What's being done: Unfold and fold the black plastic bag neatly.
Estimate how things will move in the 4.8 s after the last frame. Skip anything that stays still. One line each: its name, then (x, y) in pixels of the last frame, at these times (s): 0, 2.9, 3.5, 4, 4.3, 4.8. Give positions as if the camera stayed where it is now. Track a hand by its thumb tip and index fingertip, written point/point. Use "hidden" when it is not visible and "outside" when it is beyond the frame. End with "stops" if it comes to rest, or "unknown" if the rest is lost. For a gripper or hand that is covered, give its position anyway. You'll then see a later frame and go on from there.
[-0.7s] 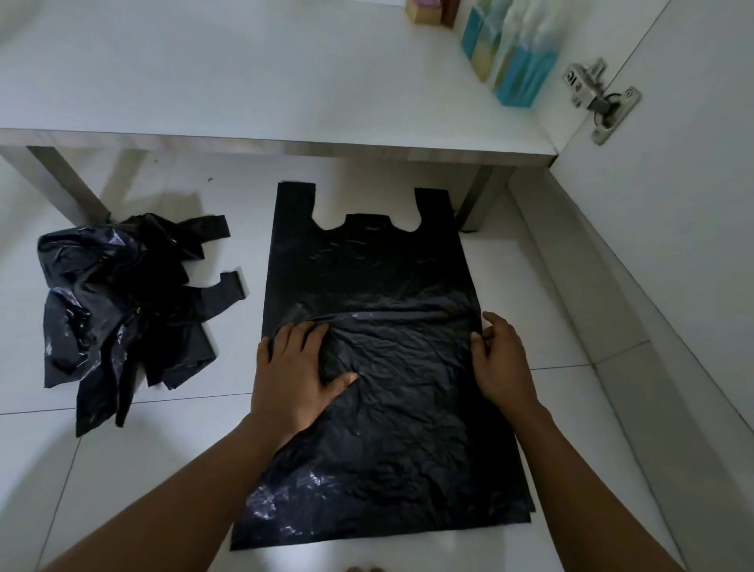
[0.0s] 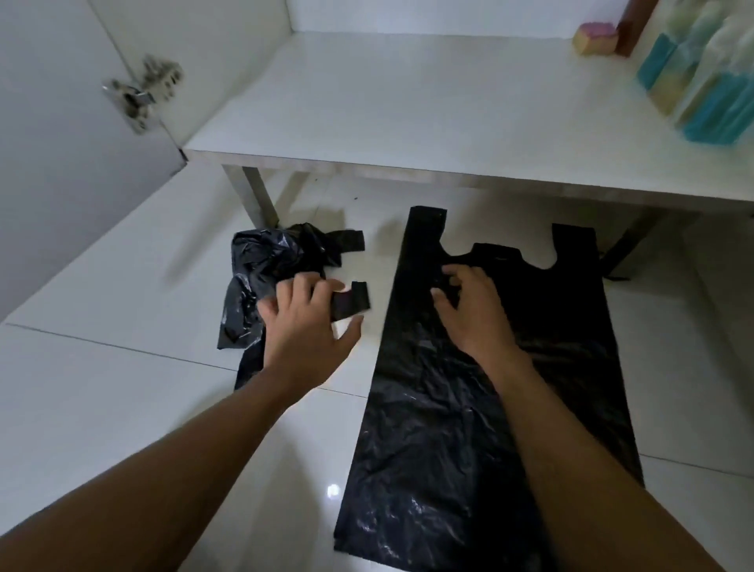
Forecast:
black plastic bag: (269, 269) (262, 272) (390, 306) (465, 351) (472, 345) (497, 393)
left hand: (358, 316)/(332, 288) (187, 207)/(181, 180) (294, 182)/(271, 176) (422, 262)/(411, 277) (425, 256)/(407, 277) (416, 314)/(414, 286)
right hand: (433, 288)/(442, 270) (249, 218)/(243, 228) (479, 272)/(468, 274) (559, 317)/(544, 314) (577, 322)/(580, 284) (590, 335)/(647, 309)

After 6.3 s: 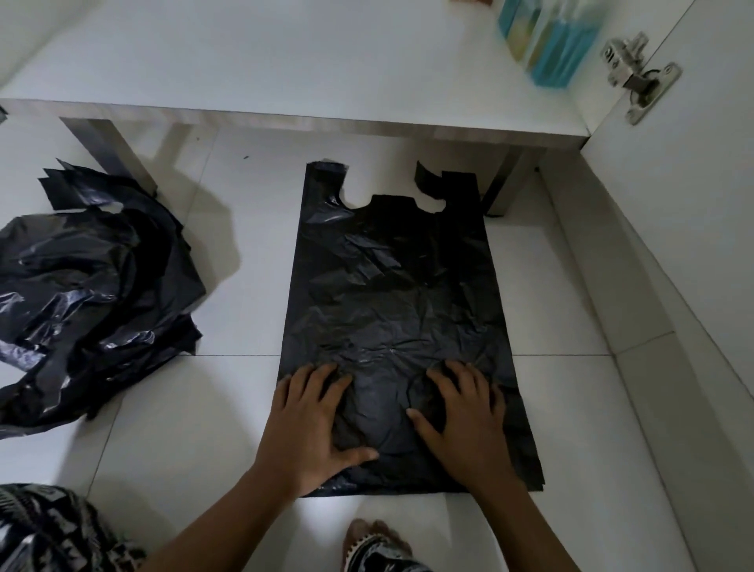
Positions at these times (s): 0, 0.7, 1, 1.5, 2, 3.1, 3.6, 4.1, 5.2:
black plastic bag: (398, 336) (398, 336) (393, 334) (395, 335) (398, 339) (410, 347) (395, 340) (396, 342) (415, 300)
black plastic bag: (85, 295) (85, 295) (85, 295) (85, 295) (85, 295) (85, 295) (85, 295) (85, 295) (128, 301)
left hand: (380, 451)/(347, 385) (384, 422)/(358, 363) (387, 420)/(364, 370) (394, 429)/(363, 372) (388, 396)/(370, 352) (392, 275)/(371, 247) (364, 227)/(354, 221) (329, 192)/(327, 167) (61, 230)/(28, 225)
right hand: (410, 407)/(427, 370) (412, 408)/(427, 376) (416, 394)/(423, 380) (445, 385)/(449, 365) (501, 360)/(505, 368) (450, 197)/(462, 172) (393, 225)/(396, 218) (395, 218)/(396, 218) (130, 206)/(145, 212)

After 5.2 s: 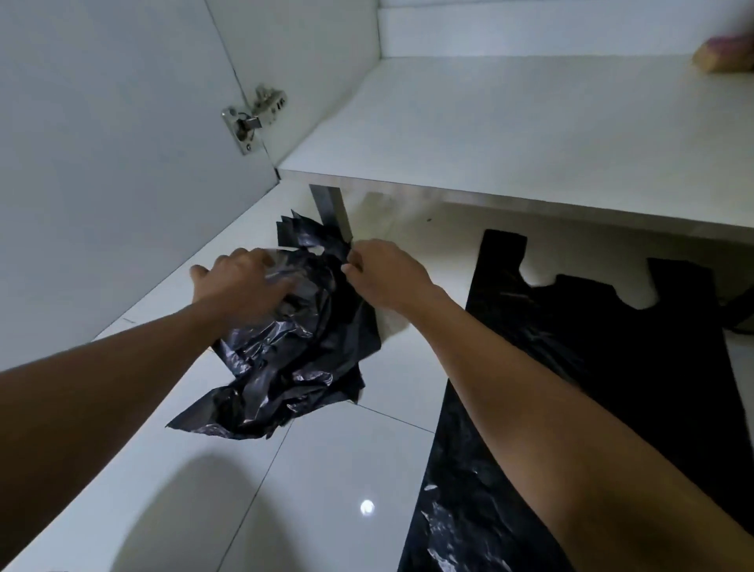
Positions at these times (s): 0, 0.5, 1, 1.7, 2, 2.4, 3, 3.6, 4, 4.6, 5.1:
black plastic bag: (300, 324) (305, 345) (319, 330) (317, 292) (330, 249) (510, 244) (541, 408) (538, 409) (551, 447) (547, 441) (546, 442)
left hand: (293, 273)/(272, 264) (278, 295)/(260, 284) (231, 314)/(235, 320) (190, 265)/(193, 285) (230, 254)/(258, 277) (375, 220)/(350, 204) (486, 343)/(478, 349) (484, 379)/(449, 346) (469, 442)/(460, 378) outside/(524, 484) outside/(519, 492)
right hand: (346, 262)/(353, 267) (297, 302)/(309, 305) (340, 296)/(346, 290) (320, 248)/(290, 209) (352, 196)/(352, 145) (665, 283)/outside (712, 423)/(732, 394) (700, 494)/(752, 427) (729, 536)/outside (598, 548)/(628, 509) (579, 549)/(593, 519)

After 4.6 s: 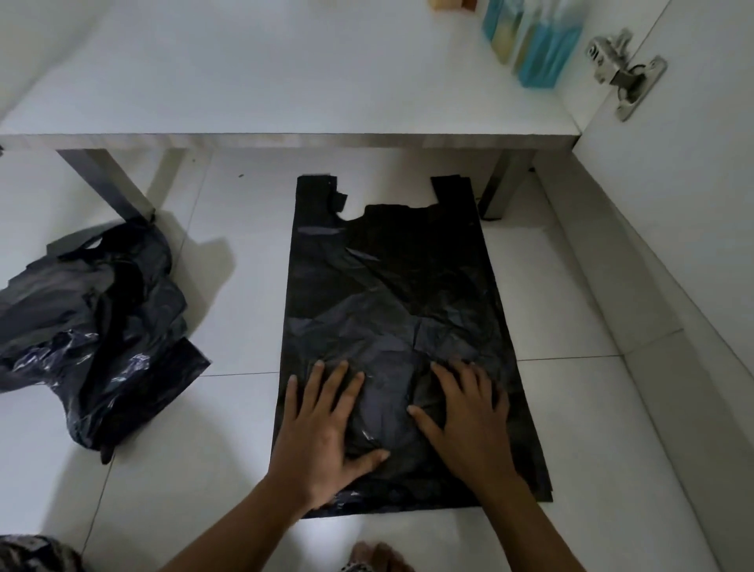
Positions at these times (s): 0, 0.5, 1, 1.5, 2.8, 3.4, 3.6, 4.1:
left hand: (388, 451)/(360, 380) (397, 477)/(359, 389) (396, 474)/(361, 385) (379, 328)/(363, 315) (389, 313)/(360, 265) stops
right hand: (410, 400)/(431, 366) (398, 407)/(411, 383) (487, 414)/(495, 375) (435, 318)/(437, 314) (304, 196)/(328, 199) (320, 209)/(306, 219) (331, 192)/(318, 181) (411, 210)/(418, 199)

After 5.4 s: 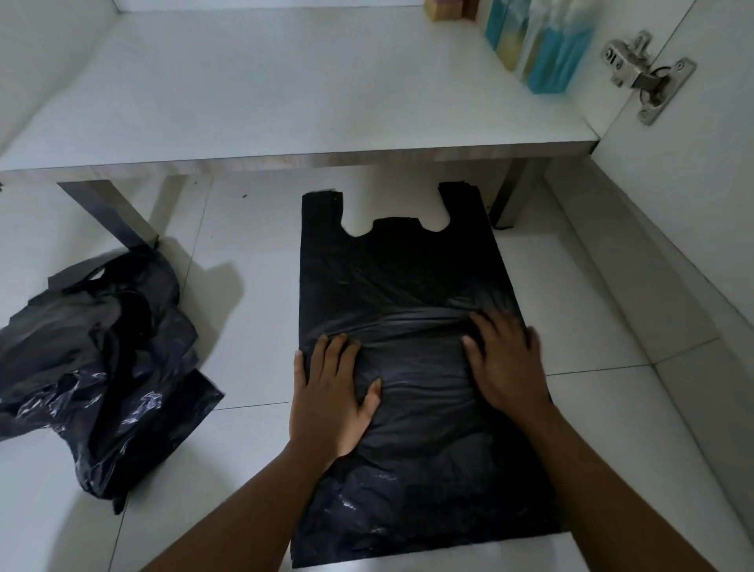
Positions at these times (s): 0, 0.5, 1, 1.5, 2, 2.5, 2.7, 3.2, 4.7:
black plastic bag: (415, 360) (386, 348) (386, 348) (386, 348) (386, 348) (386, 348) (386, 348) (386, 348) hidden
black plastic bag: (104, 360) (104, 360) (93, 353) (61, 353) (53, 296) (72, 256) (119, 260) (107, 311) (418, 352)
black plastic bag: hidden hidden (153, 437) (53, 448) (39, 399) (110, 341) (134, 322) (187, 391) (114, 387)
left hand: (378, 379)/(356, 344) (334, 342)/(309, 299) (94, 362)/(71, 358) outside outside outside/(15, 308) outside outside (322, 357)/(318, 334)
right hand: (471, 336)/(475, 317) (378, 266)/(382, 255) (153, 314)/(183, 318) (98, 292)/(100, 288) (56, 271)/(65, 264) (144, 219)/(112, 200) (220, 188)/(205, 199) (168, 292)/(184, 291) (503, 334)/(500, 328)

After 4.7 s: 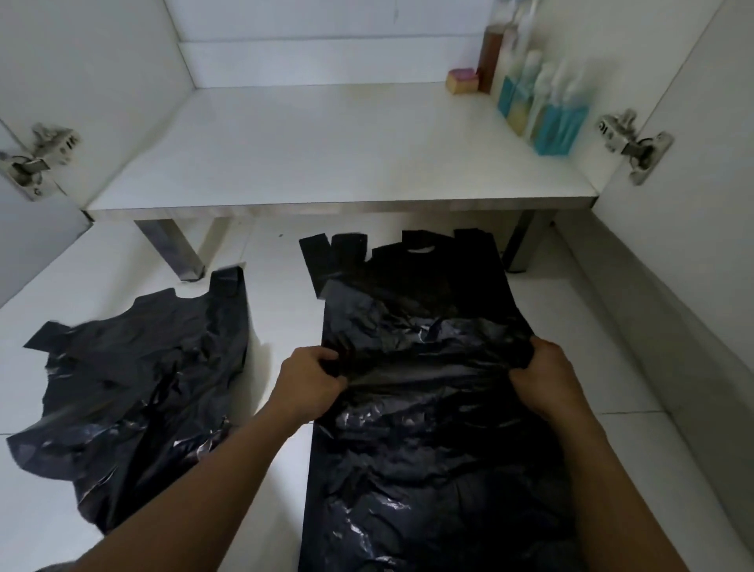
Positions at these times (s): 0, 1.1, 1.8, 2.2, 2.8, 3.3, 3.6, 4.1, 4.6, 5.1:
black plastic bag: (430, 383) (434, 404) (429, 398) (429, 399) (431, 397) (433, 387) (430, 386) (431, 391) (439, 387) (428, 383)
left hand: (340, 381)/(338, 359) (356, 489)/(337, 457) (428, 523)/(397, 459) (436, 517)/(401, 446) (406, 379)/(393, 370) (412, 378)/(384, 343) (417, 377)/(388, 338) (404, 325)/(378, 312) (407, 328)/(380, 301) (405, 329)/(379, 300)
right hand: (511, 369)/(509, 363) (538, 482)/(581, 422) (449, 471)/(461, 435) (543, 453)/(551, 426) (431, 377)/(427, 367) (499, 335)/(510, 318) (519, 314)/(526, 300) (438, 311)/(438, 307) (465, 244)/(477, 229) (385, 249)/(371, 247)

